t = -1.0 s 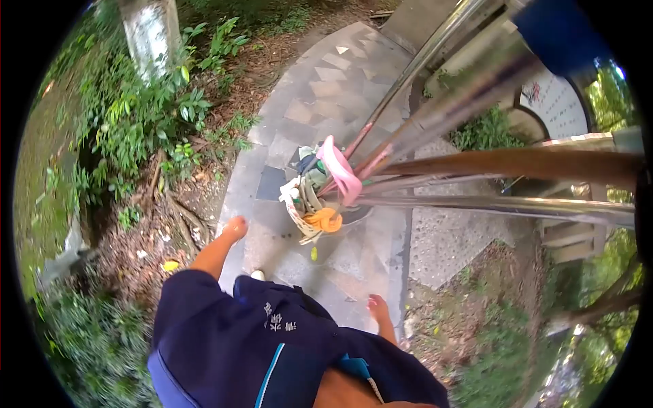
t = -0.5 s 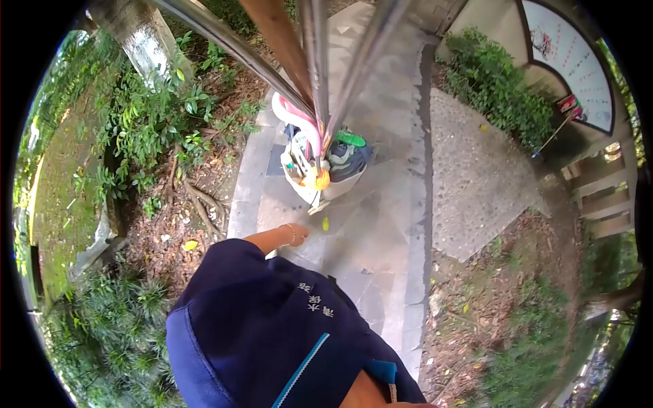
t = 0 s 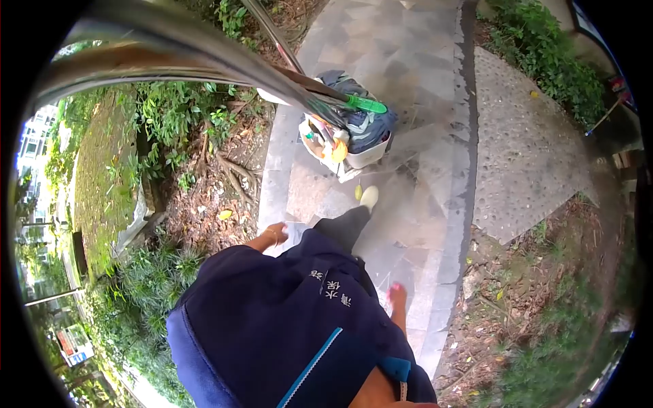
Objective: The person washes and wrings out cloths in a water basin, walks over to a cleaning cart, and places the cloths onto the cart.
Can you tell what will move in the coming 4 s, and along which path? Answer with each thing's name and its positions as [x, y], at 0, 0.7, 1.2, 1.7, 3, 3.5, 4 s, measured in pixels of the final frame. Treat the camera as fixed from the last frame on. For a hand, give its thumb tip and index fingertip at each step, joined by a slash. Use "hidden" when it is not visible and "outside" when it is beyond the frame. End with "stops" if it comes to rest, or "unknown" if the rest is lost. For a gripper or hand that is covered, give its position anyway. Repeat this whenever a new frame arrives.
pink cord: hidden hidden hidden hidden hidden [314, 108] [315, 55]
left hand: [288, 235]/[286, 227] [357, 139]/[345, 130] [343, 147]/[337, 149] unknown
right hand: [392, 287]/[393, 283] [388, 113]/[385, 110] [322, 88]/[319, 90] [310, 116]/[317, 121] [313, 125]/[312, 128] [314, 95]/[316, 96] [322, 37]/[325, 38]

